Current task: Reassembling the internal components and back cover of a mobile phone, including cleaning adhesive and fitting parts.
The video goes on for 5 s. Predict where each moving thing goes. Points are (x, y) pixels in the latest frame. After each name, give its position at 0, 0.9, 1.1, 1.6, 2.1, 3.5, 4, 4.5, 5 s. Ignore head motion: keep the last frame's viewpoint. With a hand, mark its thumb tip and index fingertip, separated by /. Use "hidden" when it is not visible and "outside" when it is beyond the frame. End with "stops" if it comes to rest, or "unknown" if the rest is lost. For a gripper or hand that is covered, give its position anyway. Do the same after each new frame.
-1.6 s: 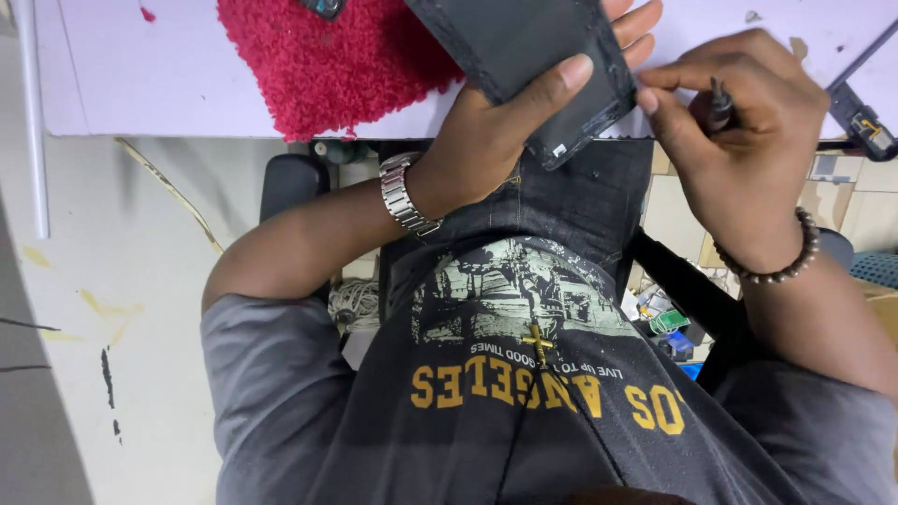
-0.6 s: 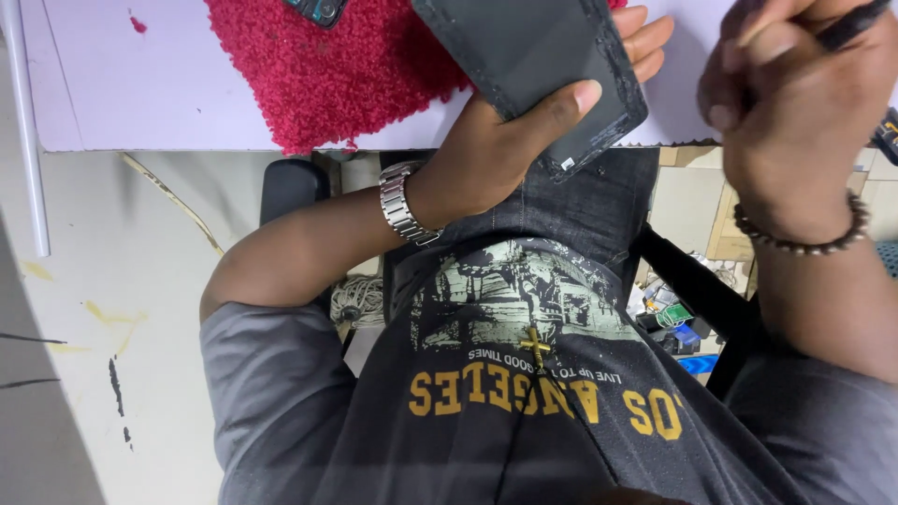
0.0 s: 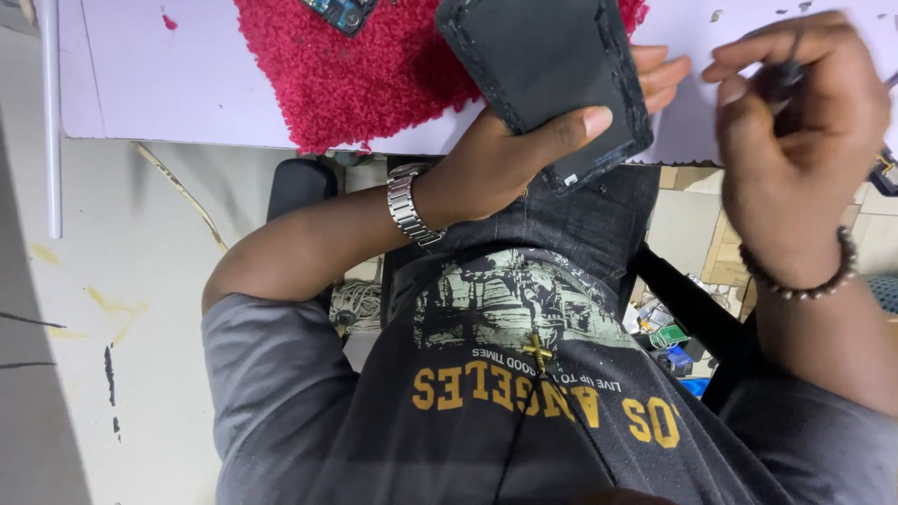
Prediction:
dark grey phone back cover: (550, 73) (631, 55) (628, 53) (646, 64) (584, 137) (573, 155) stops
small black screwdriver: (786, 77) (837, 91) (820, 81) (828, 67) (762, 88) (707, 148) (699, 149) stops
left hand: (609, 126)/(657, 71) (574, 98)/(584, 51) (571, 95)/(573, 56) (569, 103)/(556, 23) (633, 220)/(661, 208) (605, 176)/(605, 144) (603, 163)/(610, 145) (604, 161)/(615, 150) (611, 183)/(610, 150)
right hand: (726, 70)/(737, 62) (733, 94)/(734, 46) (751, 108)/(729, 54) (725, 71)/(740, 74) (694, 105)/(675, 96) (718, 155)/(678, 129) (705, 158)/(676, 133) (686, 146)/(663, 130) (706, 153)/(669, 126)

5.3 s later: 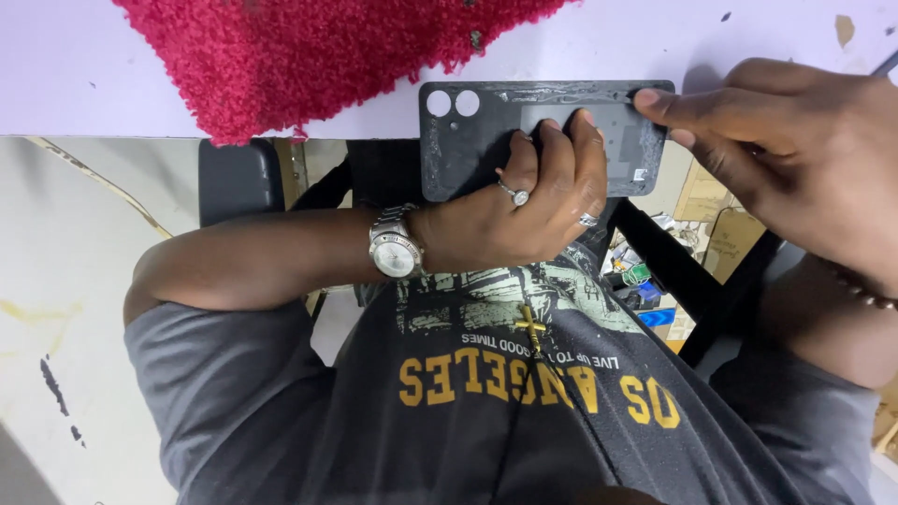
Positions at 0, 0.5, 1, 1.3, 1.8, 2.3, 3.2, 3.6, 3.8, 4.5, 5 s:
dark grey phone back cover: (544, 139) (544, 139) (547, 139) (546, 135) (542, 140) (543, 137) (539, 134) (535, 131) (539, 132) (533, 127) (566, 126)
small black screwdriver: (677, 120) (661, 116) hidden hidden hidden hidden hidden hidden (669, 110) (671, 72) (649, 108)
left hand: (579, 148)/(585, 129) (582, 159)/(585, 135) (582, 156)/(588, 134) (583, 155)/(585, 133) (592, 167)/(583, 134) (594, 174)/(582, 137) (594, 179)/(587, 134) (593, 185)/(583, 133) (591, 185)/(581, 137) (589, 184)/(575, 114) (591, 124)/(569, 81)
right hand: (673, 127)/(644, 96) (675, 135)/(640, 90) (691, 130)/(659, 95) (681, 125)/(661, 104) (691, 124)/(656, 90) (672, 119)/(649, 90) (668, 124)/(639, 88) (657, 120)/(627, 91) (677, 126)/(642, 82) (678, 71)/(644, 42) (656, 122)/(631, 81)

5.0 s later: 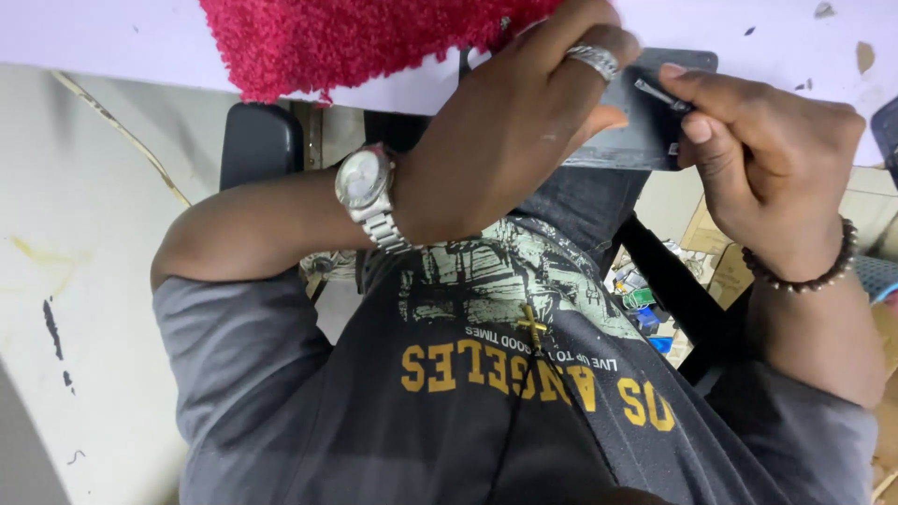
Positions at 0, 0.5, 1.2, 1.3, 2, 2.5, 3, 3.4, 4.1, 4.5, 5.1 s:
small black screwdriver: (683, 108) (667, 98) (678, 94) (681, 98) (721, 82) (737, 73) (717, 92) (717, 84) (771, 49) (819, 43) (785, 58)
left hand: (625, 118)/(611, 69) (637, 35)/(601, 71) (626, 52)/(583, 86) (627, 46)/(587, 78) (670, 25)/(687, 21) (641, 87)/(640, 83) (707, 60)/(695, 44) (697, 39)/(662, 71) outside outside (598, 190)/(648, 147)
right hand: (690, 121)/(668, 81) (685, 103)/(650, 79) (692, 102)/(662, 78) (696, 103)/(664, 77) (738, 88)/(699, 72) (735, 94)/(730, 57) (682, 113)/(730, 78) (689, 107)/(721, 72) (778, 61)/(760, 48) (840, 33)/(791, 21) (778, 73)/(781, 39)

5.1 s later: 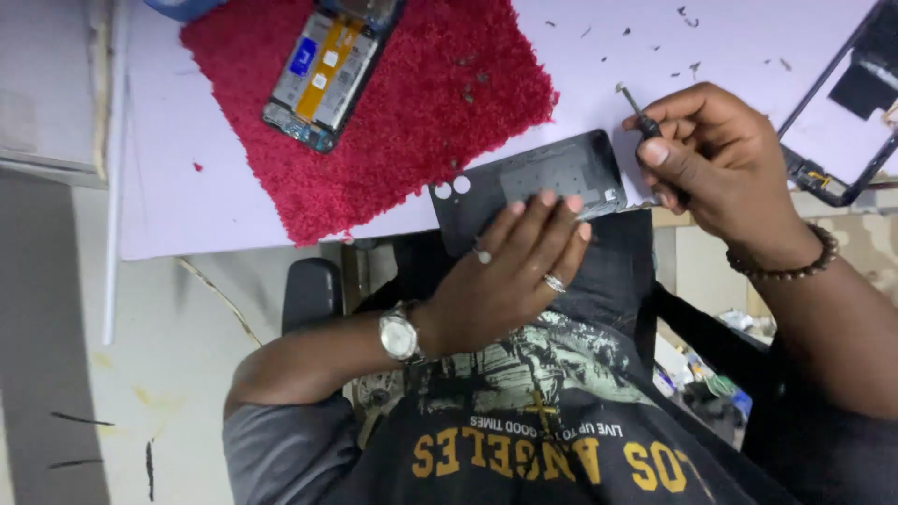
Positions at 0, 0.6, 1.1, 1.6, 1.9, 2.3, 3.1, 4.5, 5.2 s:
dark grey phone back cover: (528, 189) (543, 215) (562, 229) (552, 212) (564, 165) (528, 164) (490, 160) (560, 231) (556, 224)
small black screwdriver: (648, 129) (689, 118) (667, 138) (652, 161) (696, 145) (648, 180) (625, 169) (599, 153) (606, 173)
left hand: (558, 251)/(579, 210) (588, 261)/(599, 220) (586, 263)/(600, 222) (588, 254)/(602, 210) (589, 246)/(592, 231) (522, 232)/(441, 97) (514, 166)/(534, 118) (560, 272)/(572, 241) (561, 247)/(571, 216)
right hand: (646, 140)/(642, 119) (639, 144)/(643, 134) (655, 157)/(629, 147) (611, 189)/(610, 144) (641, 182)/(651, 156) (599, 212)/(620, 198) (572, 183)/(587, 161) (585, 185)/(584, 171) (607, 215)/(578, 135)

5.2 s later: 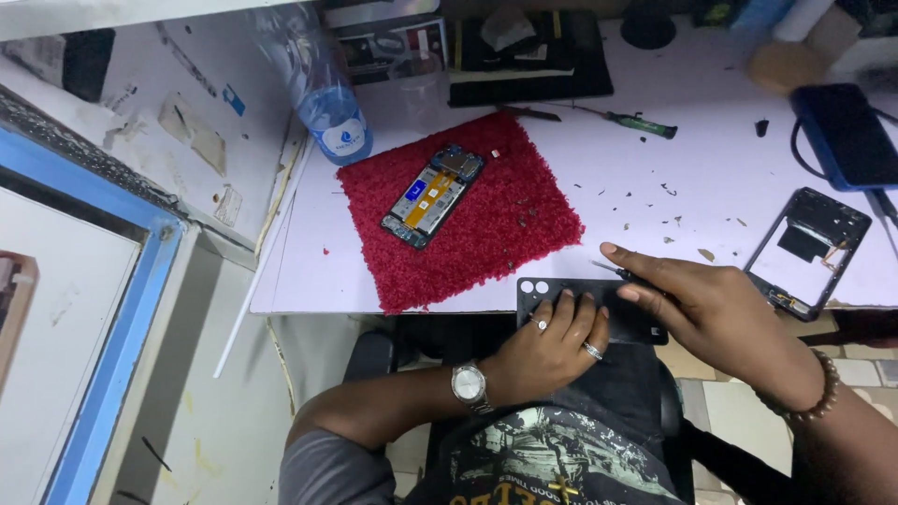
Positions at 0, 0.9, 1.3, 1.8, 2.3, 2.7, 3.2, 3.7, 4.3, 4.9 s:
small black screwdriver: (626, 275) (632, 292) (636, 301) (630, 302) hidden hidden hidden hidden hidden hidden
right hand: (628, 304)/(606, 250) (640, 306)/(618, 279) (654, 311)/(619, 286) (644, 318)/(612, 292) (649, 319)/(614, 295) (644, 317)/(608, 296) (653, 318)/(606, 292) (642, 318)/(602, 293) (650, 319)/(611, 302) (649, 310)/(608, 294)

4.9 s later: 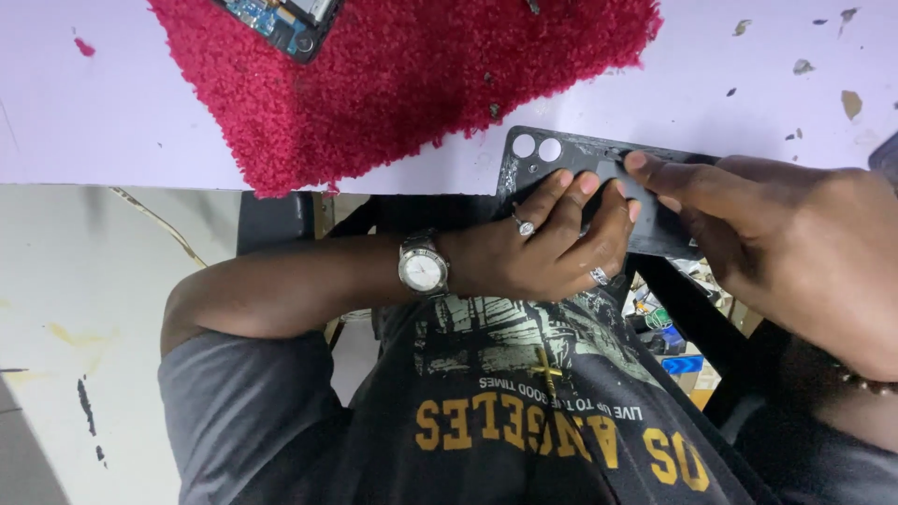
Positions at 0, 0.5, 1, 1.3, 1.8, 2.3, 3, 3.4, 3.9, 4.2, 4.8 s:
right hand: (701, 202)/(643, 165) (699, 195)/(645, 155) (703, 197)/(645, 158) (696, 206)/(637, 160) (701, 210)/(643, 163) (668, 206)/(632, 156) (682, 210)/(640, 161) (687, 209)/(635, 162) (695, 200)/(632, 160) (680, 194)/(627, 154) (669, 197)/(622, 166)

